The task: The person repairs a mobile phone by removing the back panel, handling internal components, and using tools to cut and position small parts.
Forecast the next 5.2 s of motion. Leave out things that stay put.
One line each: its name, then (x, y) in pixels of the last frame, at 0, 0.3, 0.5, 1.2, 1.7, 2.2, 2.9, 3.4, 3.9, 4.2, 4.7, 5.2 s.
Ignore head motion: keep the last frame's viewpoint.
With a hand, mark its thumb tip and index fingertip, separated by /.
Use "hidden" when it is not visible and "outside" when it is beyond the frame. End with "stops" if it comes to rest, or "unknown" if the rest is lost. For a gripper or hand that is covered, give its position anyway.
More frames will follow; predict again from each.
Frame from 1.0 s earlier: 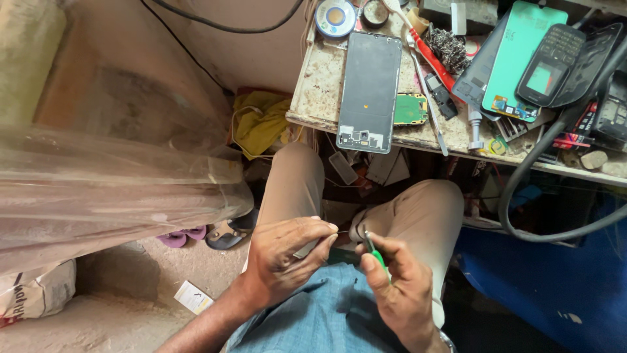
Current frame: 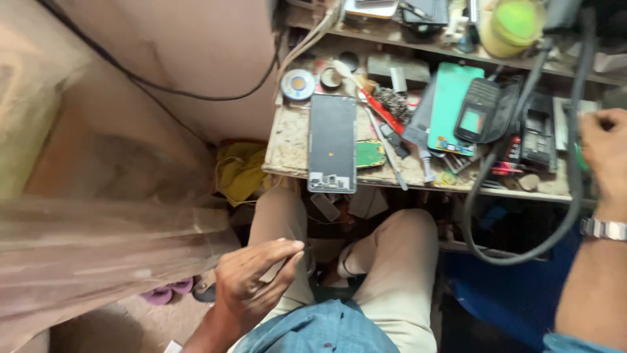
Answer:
green-handled cutting pliers: (581, 155) (558, 132) (558, 132) (558, 132) hidden hidden hidden hidden hidden hidden hidden hidden
black smartphone body: (332, 143) (332, 143) (332, 143) (346, 178) (340, 299) (338, 317) (338, 316) (336, 318) stops
tiny thin dark strip: (309, 246) (308, 212) (312, 200) (308, 182) (331, 264) (341, 283) (349, 274) (345, 263) (345, 263) stops
left hand: (296, 256)/(293, 244) (298, 223)/(295, 210) (302, 210)/(298, 197) (299, 193)/(299, 179) (319, 269)/(322, 265) (329, 286)/(332, 283) (327, 289)/(330, 265) (325, 291)/(337, 261) (326, 292)/(338, 262) unknown
right hand: (574, 126)/(580, 127) (525, 156)/(526, 148) (381, 186)/(373, 189) (376, 226)/(366, 229) (374, 330)/(371, 331) (348, 288)/(350, 276) (358, 279)/(363, 270) (355, 271)/(359, 261) (354, 270)/(358, 261) (354, 271)/(356, 260) (355, 275)/(355, 261) (354, 277)/(355, 264)

